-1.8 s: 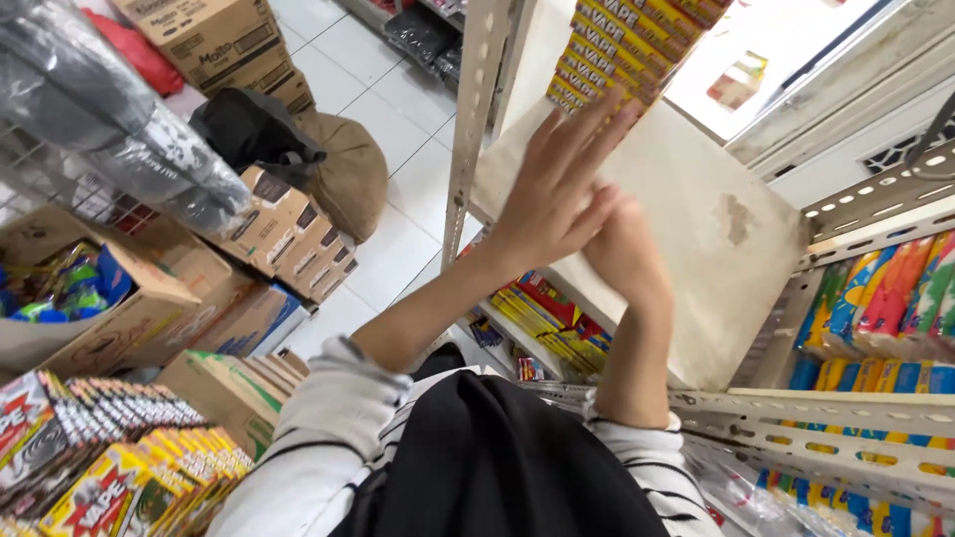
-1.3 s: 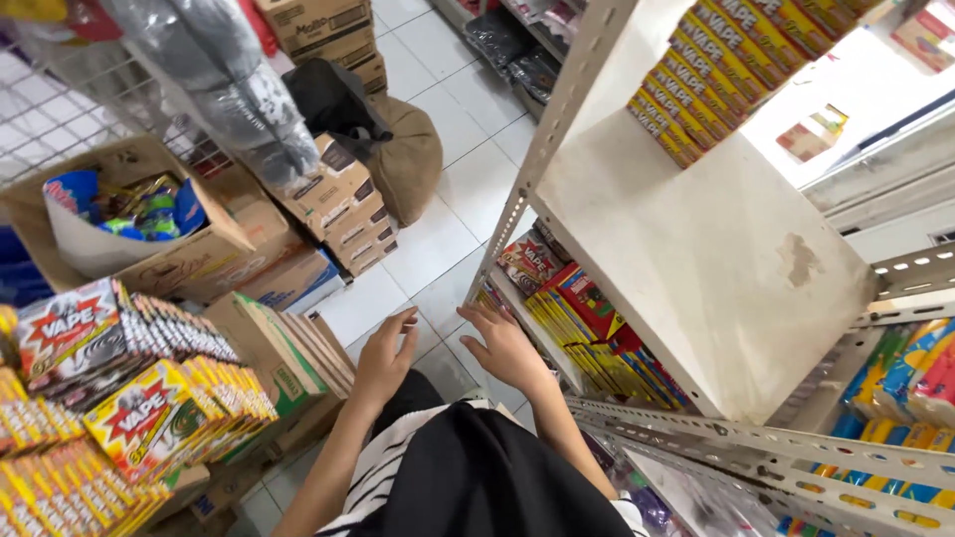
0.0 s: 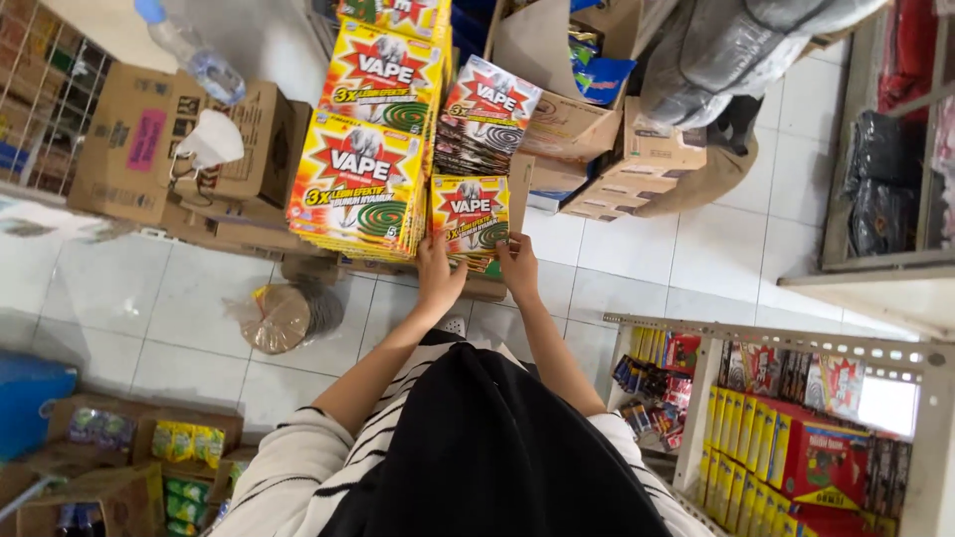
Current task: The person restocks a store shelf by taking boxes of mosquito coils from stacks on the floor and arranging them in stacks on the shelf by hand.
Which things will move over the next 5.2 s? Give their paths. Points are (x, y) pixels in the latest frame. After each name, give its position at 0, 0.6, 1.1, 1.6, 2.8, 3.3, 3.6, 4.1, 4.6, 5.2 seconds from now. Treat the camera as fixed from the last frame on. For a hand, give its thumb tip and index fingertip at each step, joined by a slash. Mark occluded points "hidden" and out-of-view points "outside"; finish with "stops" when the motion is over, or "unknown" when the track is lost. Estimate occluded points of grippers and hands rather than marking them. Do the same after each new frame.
yellow VAPE mosquito coil box: (469, 215) (583, 259) (828, 378) outside hidden hidden hidden hidden hidden hidden
left hand: (467, 265)/(446, 232) (546, 294)/(544, 255) (713, 376)/(725, 339) (920, 490)/outside outside unknown
right hand: (501, 243)/(508, 236) (597, 299)/(614, 273) (811, 399)/(850, 377) (904, 530)/outside outside outside outside outside outside (575, 287)/(571, 269)

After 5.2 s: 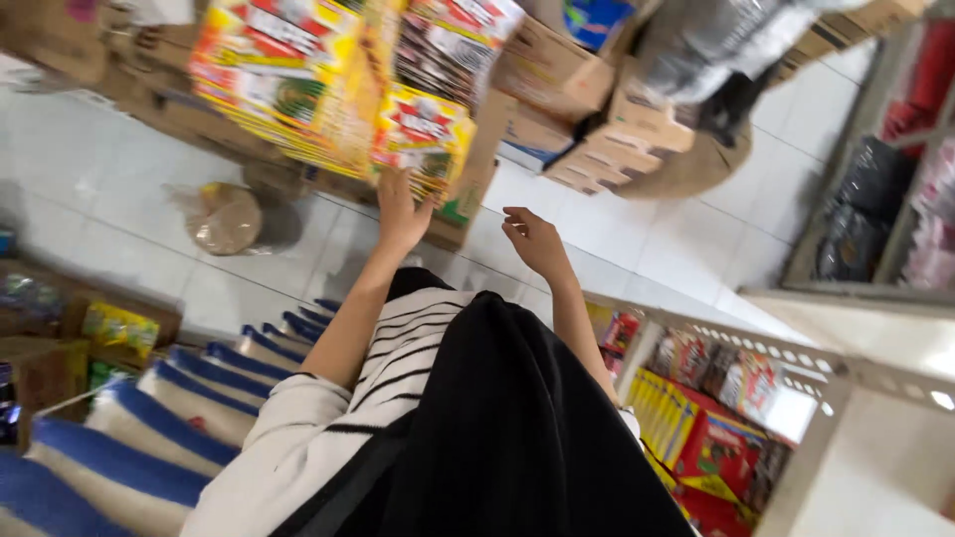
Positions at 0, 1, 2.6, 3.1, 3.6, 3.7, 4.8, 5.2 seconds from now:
yellow VAPE mosquito coil box: (422, 139) (476, 162) hidden hidden hidden hidden hidden hidden
left hand: (434, 201)/(413, 169) (445, 192)/(450, 165) unknown
right hand: (506, 228)/(509, 210) (503, 204)/(508, 200) outside unknown

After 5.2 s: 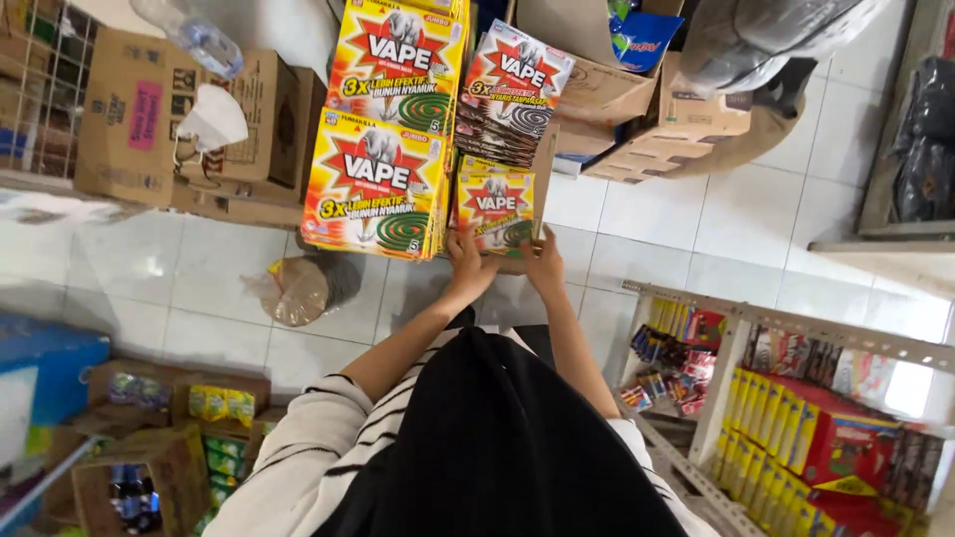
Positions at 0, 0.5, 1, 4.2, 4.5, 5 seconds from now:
yellow VAPE mosquito coil box: (494, 210) (544, 247) (712, 335) hidden hidden hidden
left hand: (495, 257)/(471, 224) (516, 270)/(520, 248) (647, 333)/(664, 301) outside outside (790, 378)/(806, 354)
right hand: (522, 245)/(539, 229) (575, 274)/(583, 265) (753, 364)/(815, 356) outside outside (854, 417)/(865, 398)

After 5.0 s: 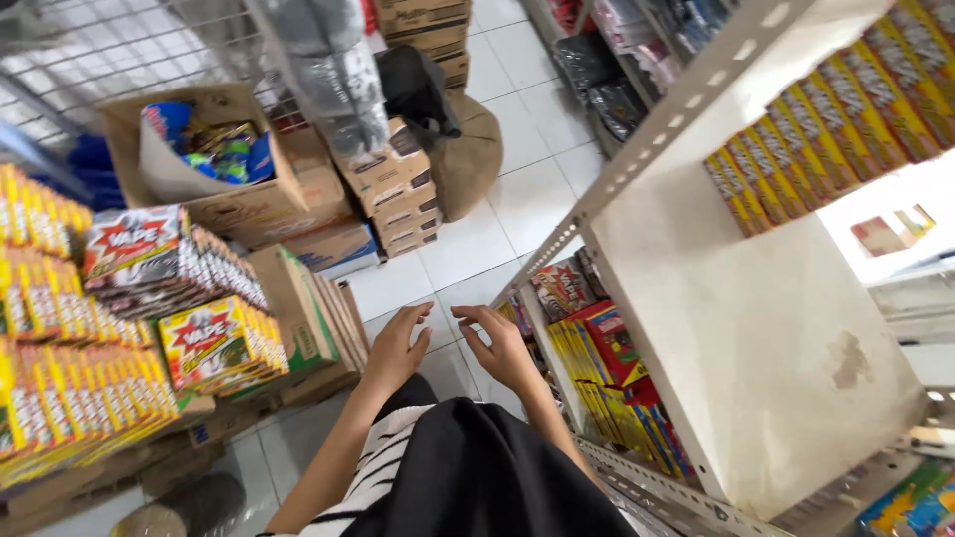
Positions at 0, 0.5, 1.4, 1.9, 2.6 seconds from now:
yellow VAPE mosquito coil box: (206, 345) (206, 345) (199, 345) (219, 341) (381, 284)
left hand: (431, 329)/(432, 303) (279, 367)/(267, 341) (240, 383)/(185, 367) (223, 367)/(190, 351) (349, 306)/(365, 291)
right hand: (465, 329)/(457, 310) (324, 356)/(310, 342) (241, 378)/(252, 343) (252, 351)/(259, 355) (422, 312)/(415, 310)

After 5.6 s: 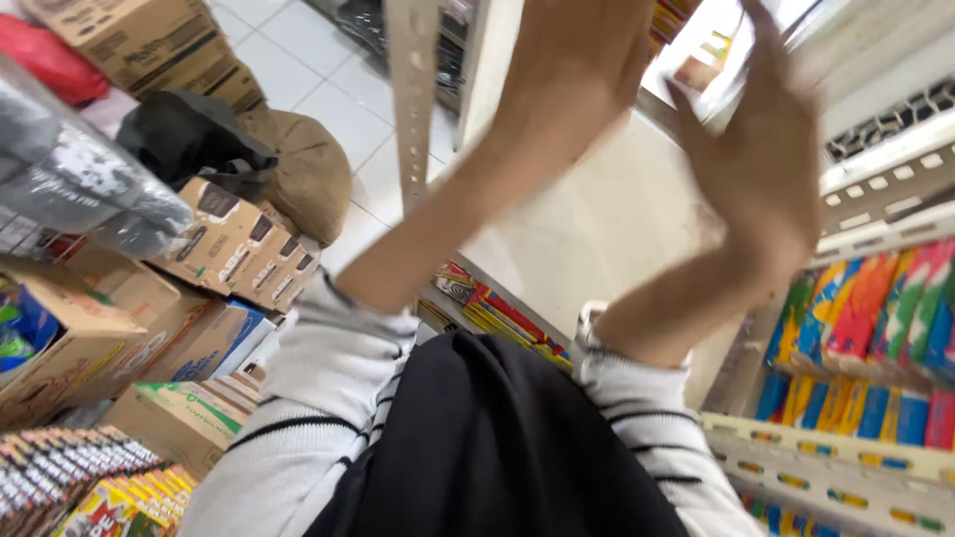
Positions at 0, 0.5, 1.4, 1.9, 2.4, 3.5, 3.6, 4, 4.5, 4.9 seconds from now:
yellow VAPE mosquito coil box: (107, 516) (107, 516) (107, 516) (131, 525) (143, 523) (242, 455) (263, 436) (361, 358) (521, 237) (523, 215)
left hand: (628, 48)/outside (276, 389)/(269, 353) outside outside outside (220, 522)/(190, 484) (239, 507)/(219, 463) (325, 420)/(308, 369) (476, 272)/(468, 220) (491, 257)/(477, 213)
right hand: (677, 115)/(727, 51) (343, 355)/(326, 335) outside (146, 522)/(157, 496) (129, 507)/(142, 504) (225, 414)/(211, 374) (250, 396)/(247, 349) (386, 331)/(386, 284) (527, 316)/(545, 280) (522, 286)/(537, 252)

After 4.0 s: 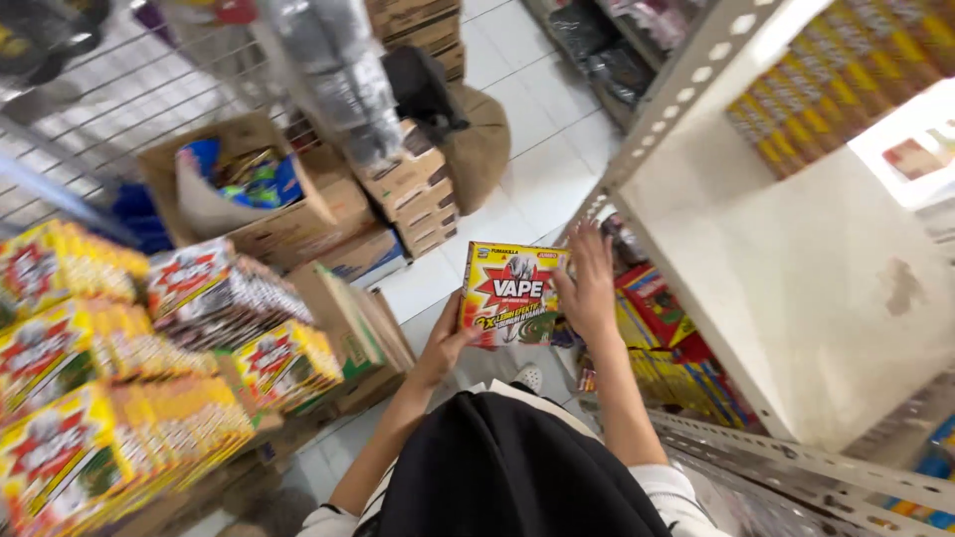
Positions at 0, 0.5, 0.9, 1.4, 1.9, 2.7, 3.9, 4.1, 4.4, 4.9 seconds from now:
yellow VAPE mosquito coil box: (512, 294) (692, 237) (699, 219) (720, 175) (724, 166) (724, 166) hidden hidden hidden hidden
yellow VAPE mosquito coil box: (276, 365) (276, 365) (276, 365) (276, 365) (276, 365) (276, 365) (303, 358) (300, 357) (319, 351) (385, 279)
left hand: (480, 324)/(475, 283) (651, 247)/(657, 203) (665, 241)/(668, 199) (676, 218)/(692, 192) (678, 209)/(687, 181) (527, 274)/(529, 258) (306, 386)/(270, 390) (289, 389)/(285, 390) (300, 388)/(299, 377) (348, 318)/(351, 297)
right hand: (552, 272)/(567, 234) (681, 302)/(713, 274) (684, 276)/(711, 249) (712, 220)/(731, 199) (721, 223)/(732, 214) (598, 247)/(598, 239) (310, 352)/(319, 354) (311, 355)/(316, 359) (328, 342)/(325, 324) (344, 301)/(335, 259)

